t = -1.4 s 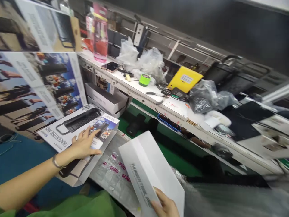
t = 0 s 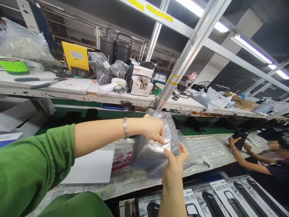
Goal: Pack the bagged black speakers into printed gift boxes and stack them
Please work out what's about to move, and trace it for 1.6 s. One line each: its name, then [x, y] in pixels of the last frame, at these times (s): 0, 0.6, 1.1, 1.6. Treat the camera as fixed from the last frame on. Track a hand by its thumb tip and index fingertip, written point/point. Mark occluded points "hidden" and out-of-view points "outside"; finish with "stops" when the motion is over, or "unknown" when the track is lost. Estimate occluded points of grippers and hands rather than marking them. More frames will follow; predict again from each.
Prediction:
clear plastic tray: [163, 133] [164, 136] [187, 111] [94, 163]
left hand: [164, 143]/[160, 144] [164, 148]/[161, 151] [176, 115]/[173, 121] [79, 139]/[95, 142]

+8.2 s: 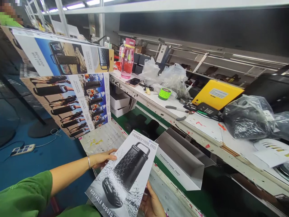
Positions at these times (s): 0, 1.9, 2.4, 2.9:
printed gift box lid: [123, 178] [104, 152] [104, 142] [103, 142]
left hand: [116, 159]/[120, 153] [97, 137]/[96, 143] [109, 140]/[104, 126] [118, 143]/[114, 126]
right hand: [147, 180]/[138, 184] [123, 160]/[130, 161] [144, 184]/[145, 170] unknown

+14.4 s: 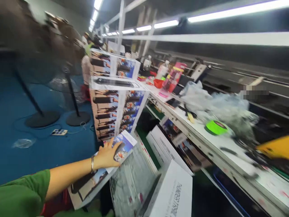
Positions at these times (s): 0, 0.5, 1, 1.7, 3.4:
printed gift box lid: [103, 170] [120, 150] stops
left hand: [118, 165]/[121, 141] [132, 148]/[132, 136] [156, 177]/[157, 167] unknown

